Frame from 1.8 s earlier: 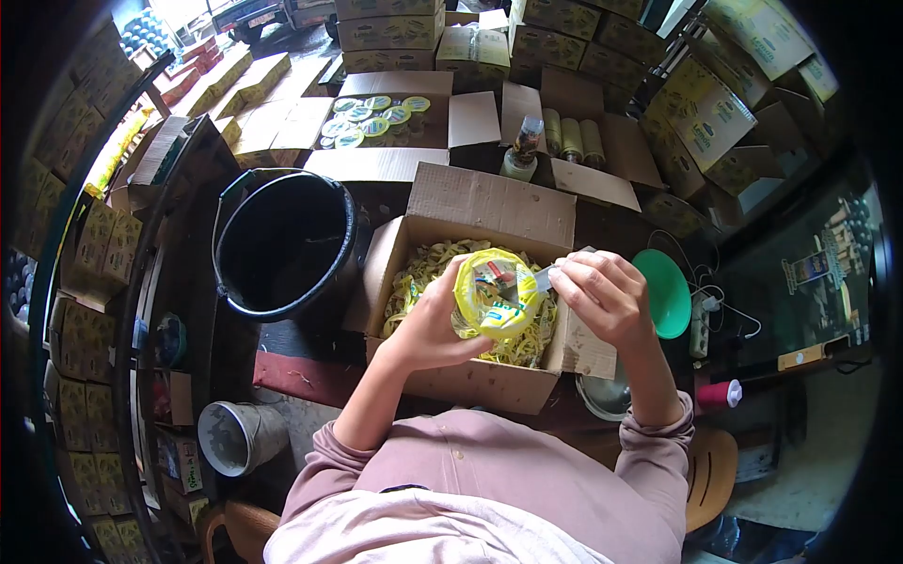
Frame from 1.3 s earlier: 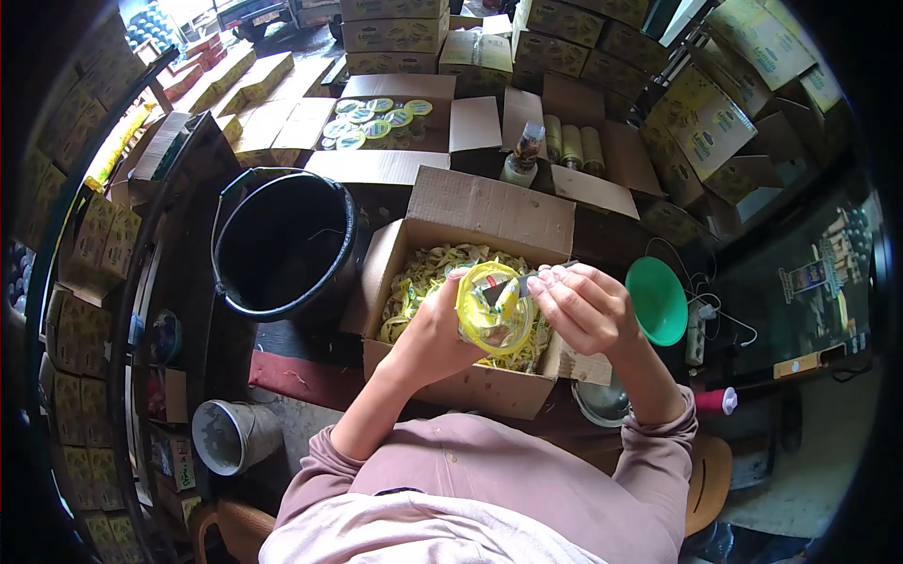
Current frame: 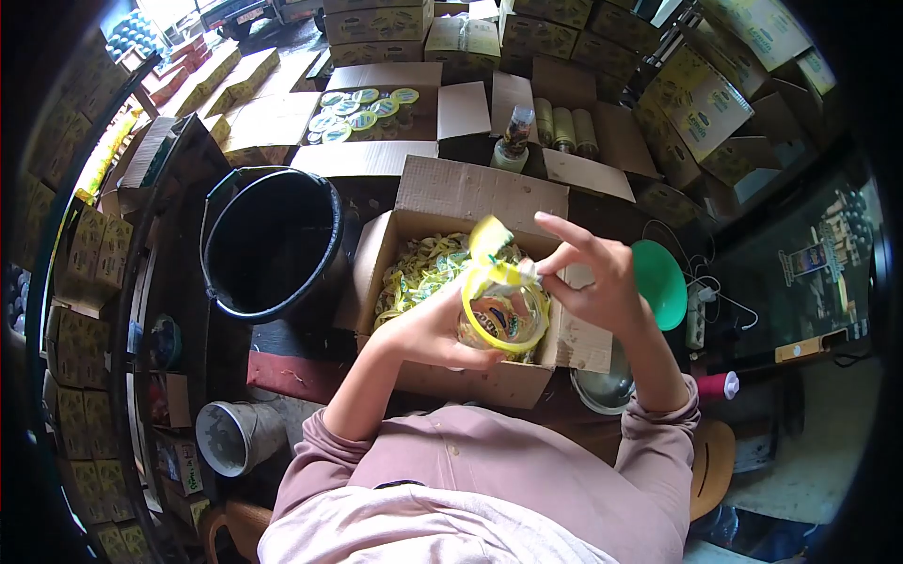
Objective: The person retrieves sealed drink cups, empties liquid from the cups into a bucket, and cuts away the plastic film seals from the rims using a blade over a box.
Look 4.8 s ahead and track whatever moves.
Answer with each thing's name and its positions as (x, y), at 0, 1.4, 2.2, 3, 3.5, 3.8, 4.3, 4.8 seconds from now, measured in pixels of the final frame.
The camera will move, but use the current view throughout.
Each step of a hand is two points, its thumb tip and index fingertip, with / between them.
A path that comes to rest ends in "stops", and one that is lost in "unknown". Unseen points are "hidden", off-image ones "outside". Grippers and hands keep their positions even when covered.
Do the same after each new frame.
clear plastic cup with yellow rim: (502, 309) (474, 298) (478, 301) (489, 312) (508, 337) (492, 343) (476, 310) (473, 295)
small metal blade: (528, 271) (512, 274) (505, 292) (513, 303) (509, 313) (507, 308) (512, 233) (558, 251)
printed plastic film seal: (494, 248) (492, 282) (519, 270) (537, 286) (536, 288) (538, 305) (546, 229) hidden
left hand: (497, 361)/(516, 314) (465, 328)/(463, 273) (489, 337)/(474, 273) (491, 354)/(479, 269) (506, 383)/(528, 323) (486, 384)/(523, 346) (460, 338)/(512, 299) (453, 303)/(492, 276)
right hand: (540, 275)/(536, 224) (543, 289)/(532, 275) (538, 304)/(535, 295) (550, 306)/(554, 302) (538, 315)/(547, 309) (537, 306)/(543, 302) (530, 254)/(530, 244) (559, 259)/(557, 247)

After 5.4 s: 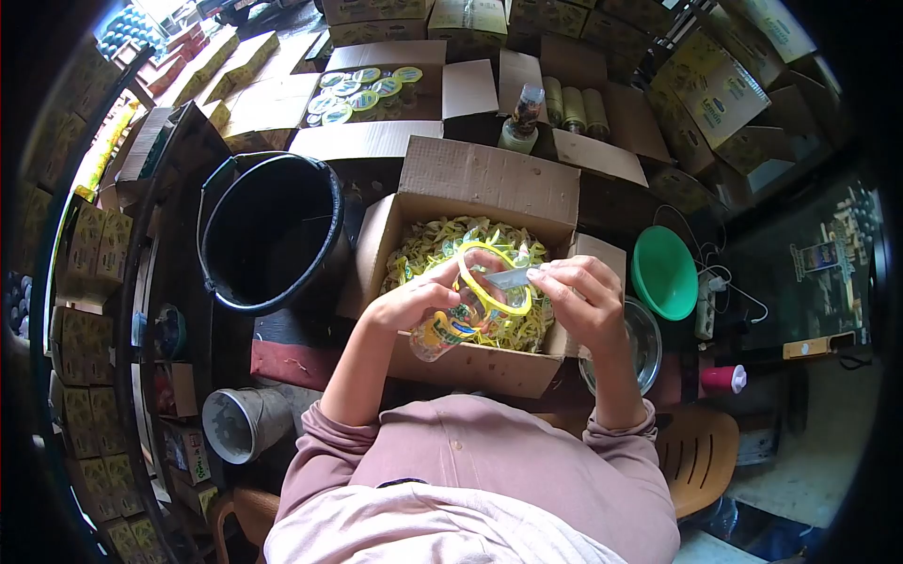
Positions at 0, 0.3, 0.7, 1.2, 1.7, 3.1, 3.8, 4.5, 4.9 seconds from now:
clear plastic cup with yellow rim: (470, 302) (471, 304) (480, 309) (489, 268) (479, 266) (486, 275) (491, 291) stops
small metal blade: (509, 278) (504, 285) (506, 281) (550, 249) (543, 267) (546, 276) (549, 274) (553, 286) (550, 291)
left hand: (458, 303)/(501, 270) (465, 309)/(504, 271) (477, 303)/(512, 272) (489, 308)/(496, 237) (503, 309)/(471, 229) (505, 312)/(467, 245) (503, 319)/(471, 256) (503, 329)/(473, 260) (501, 328)/(464, 257)
right hand: (545, 290)/(536, 276) (540, 296)/(531, 282) (536, 290)/(527, 278) (555, 265)/(556, 245) (530, 294)/(544, 276) (529, 303)/(544, 292) (536, 297)/(548, 290) (541, 302)/(551, 302) (534, 310)/(547, 307)

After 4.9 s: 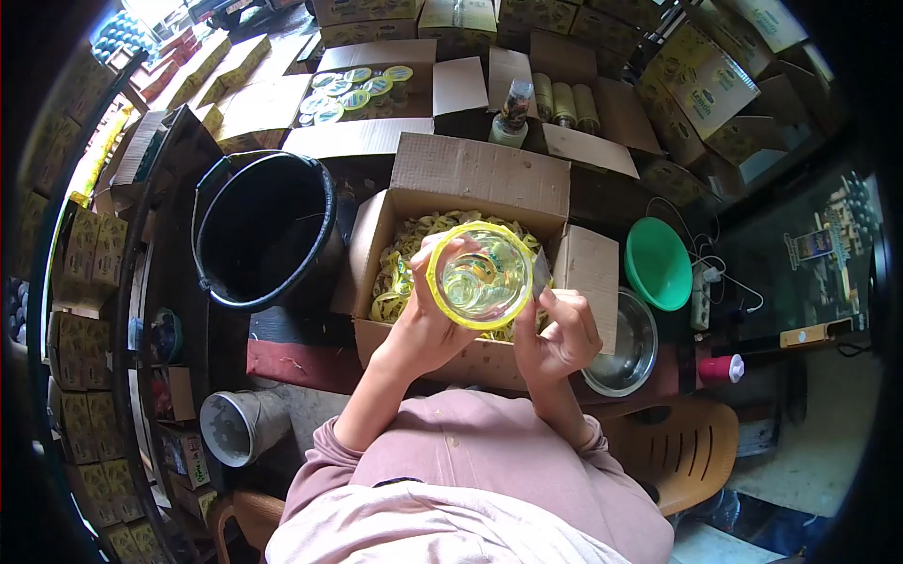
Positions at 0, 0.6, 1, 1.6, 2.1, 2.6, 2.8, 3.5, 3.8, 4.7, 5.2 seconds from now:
clear plastic cup with yellow rim: (480, 276) (482, 281) (467, 268) (480, 278) (475, 268) (469, 275) (461, 272) (450, 273) (447, 265) (452, 269) (455, 263)
small metal blade: (540, 274) (541, 261) (529, 272) (531, 257) (527, 258) (518, 244) (516, 236) (510, 253) (510, 271) (514, 264) (518, 256)
left hand: (493, 314)/(454, 242) (491, 325)/(444, 225) (486, 311)/(447, 229) (487, 318)/(445, 229) (486, 310)/(456, 229) (473, 321)/(448, 224) (481, 325)/(456, 223) (476, 322)/(450, 234) (481, 320)/(452, 230) (478, 324)/(458, 232) (478, 317)/(464, 227)
right hand: (525, 293)/(538, 289) (532, 279)/(541, 276) (524, 291)/(531, 286) (528, 281)/(533, 272) (525, 280)/(531, 266) (520, 277)/(524, 258) (513, 272)/(520, 249) (497, 293)/(507, 283) (498, 298)/(510, 289) (503, 295)/(513, 282) (508, 287)/(518, 274)

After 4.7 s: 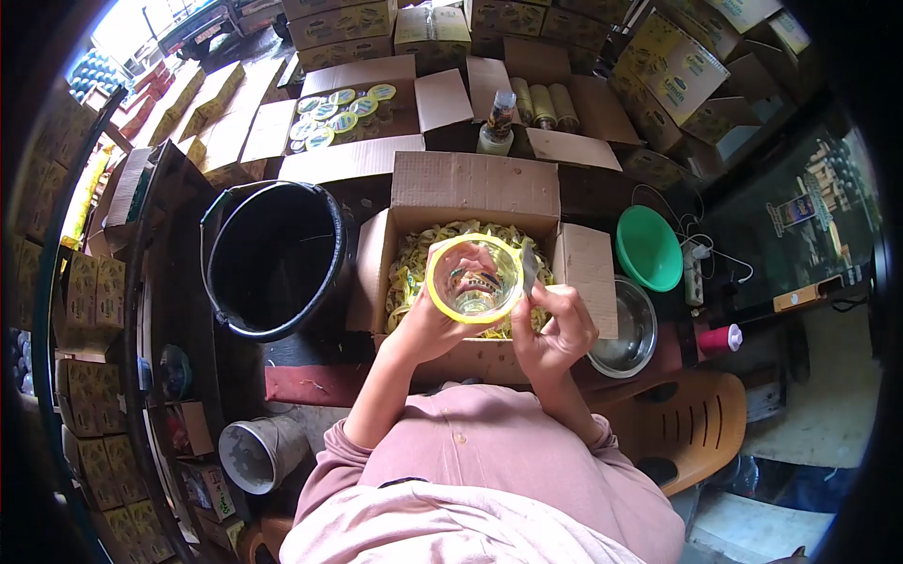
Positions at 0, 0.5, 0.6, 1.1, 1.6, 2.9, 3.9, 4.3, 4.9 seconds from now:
clear plastic cup with yellow rim: (474, 279) (477, 274) (481, 278) (480, 279) (478, 272) (475, 282) (476, 283) (478, 292) (474, 307)
small metal blade: (529, 269) (531, 262) (533, 256) (535, 247) (521, 256) (528, 254) (529, 253) (521, 255) (513, 261)
left hand: (501, 325)/(475, 247) (502, 318)/(481, 242) (502, 320)/(483, 245) (496, 312)/(484, 249) (502, 302)/(475, 236) (494, 306)/(473, 242) (497, 316)/(477, 242) (495, 336)/(485, 251) (486, 351)/(477, 263)
right hand: (521, 297)/(530, 285) (525, 290)/(534, 278) (527, 289)/(535, 276) (528, 277)/(537, 267) (518, 284)/(525, 273) (523, 281)/(531, 274) (524, 280)/(530, 267) (521, 289)/(525, 273) (515, 295)/(518, 281)

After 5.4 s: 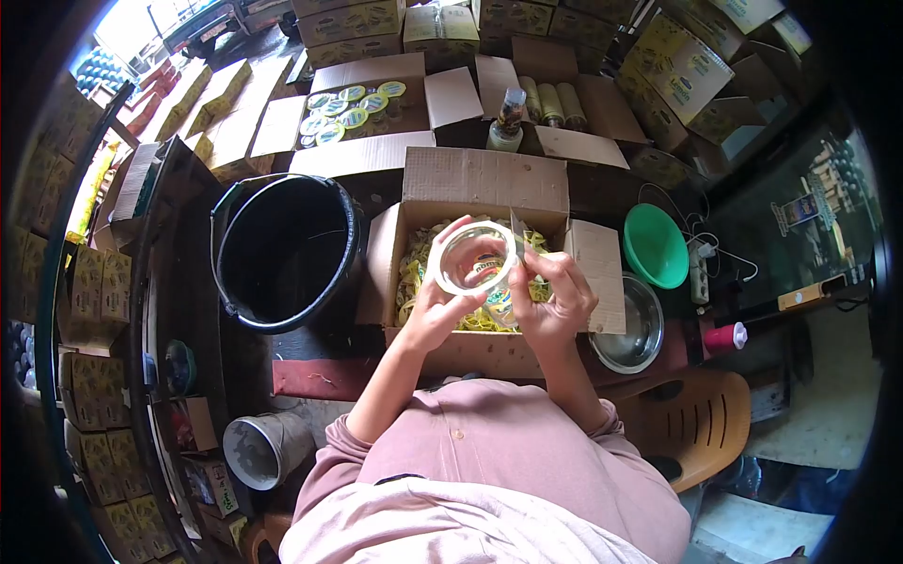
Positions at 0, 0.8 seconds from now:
left hand: (491, 298)/(471, 224) (504, 314)/(479, 242)

